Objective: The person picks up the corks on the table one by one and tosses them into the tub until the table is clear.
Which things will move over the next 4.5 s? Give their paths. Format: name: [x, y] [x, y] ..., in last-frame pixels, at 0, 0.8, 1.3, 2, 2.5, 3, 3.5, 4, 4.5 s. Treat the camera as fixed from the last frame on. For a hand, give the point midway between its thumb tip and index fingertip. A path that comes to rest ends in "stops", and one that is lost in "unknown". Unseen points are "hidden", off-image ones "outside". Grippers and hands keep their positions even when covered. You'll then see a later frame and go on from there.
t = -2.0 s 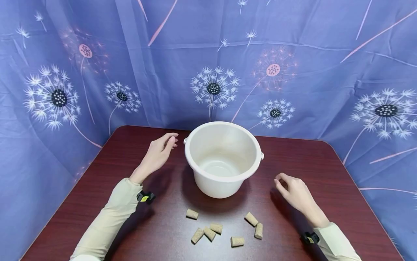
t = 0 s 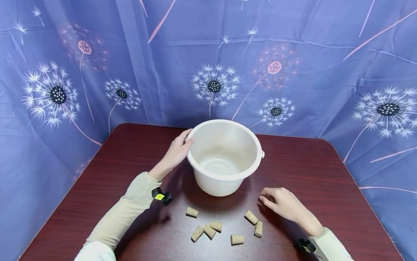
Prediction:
tan cork: [251, 217] [251, 217] [251, 217] [251, 217] [251, 216] [250, 216] [250, 209] [252, 205] [256, 203]
right hand: [263, 200] [256, 209] [256, 211] [253, 212] [251, 218] [253, 217] [253, 211] [252, 207] [257, 206]

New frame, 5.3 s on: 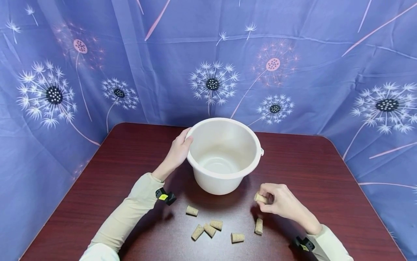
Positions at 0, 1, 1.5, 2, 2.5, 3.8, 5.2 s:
tan cork: [261, 199] [265, 196] [266, 194] [266, 192] [267, 191] [268, 187] [270, 182]
right hand: [265, 202] [270, 198] [270, 197] [271, 196] [271, 194] [270, 191] [270, 185]

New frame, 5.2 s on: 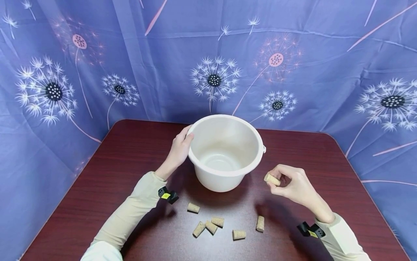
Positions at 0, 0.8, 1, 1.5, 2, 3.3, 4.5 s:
tan cork: [272, 180] [273, 178] [273, 177] [272, 175] [272, 174] [273, 170] [273, 168]
right hand: [273, 184] [274, 181] [273, 181] [273, 179] [272, 178] [271, 175] [271, 171]

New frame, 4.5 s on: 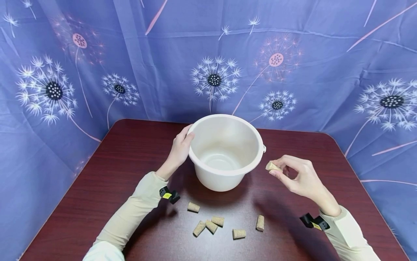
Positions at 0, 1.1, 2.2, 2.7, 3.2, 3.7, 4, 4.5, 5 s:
tan cork: [274, 167] [273, 164] [272, 161] [274, 159] [274, 157] [273, 155] [273, 153] [273, 151] [274, 149]
right hand: [271, 170] [271, 165] [272, 163] [272, 161] [273, 158] [272, 155] [272, 152] stops

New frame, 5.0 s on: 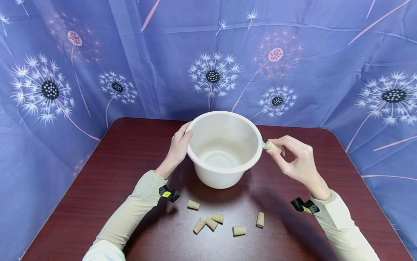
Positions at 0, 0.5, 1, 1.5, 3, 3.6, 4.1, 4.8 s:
tan cork: [273, 146] [272, 145] [271, 144] [269, 142] [264, 140] [261, 140] [259, 140] [257, 139]
right hand: [272, 146] [271, 145] [270, 143] [269, 141] [262, 140] [258, 140] [257, 140] [254, 140]

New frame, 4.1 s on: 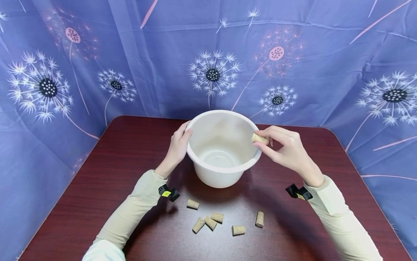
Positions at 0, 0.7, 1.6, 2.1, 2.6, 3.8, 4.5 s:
tan cork: [259, 139] [257, 139] [253, 136] [251, 135] [247, 134] [210, 151] [210, 151]
right hand: [257, 140] [255, 140] [250, 136] [248, 136] [245, 135] [252, 136] [258, 140]

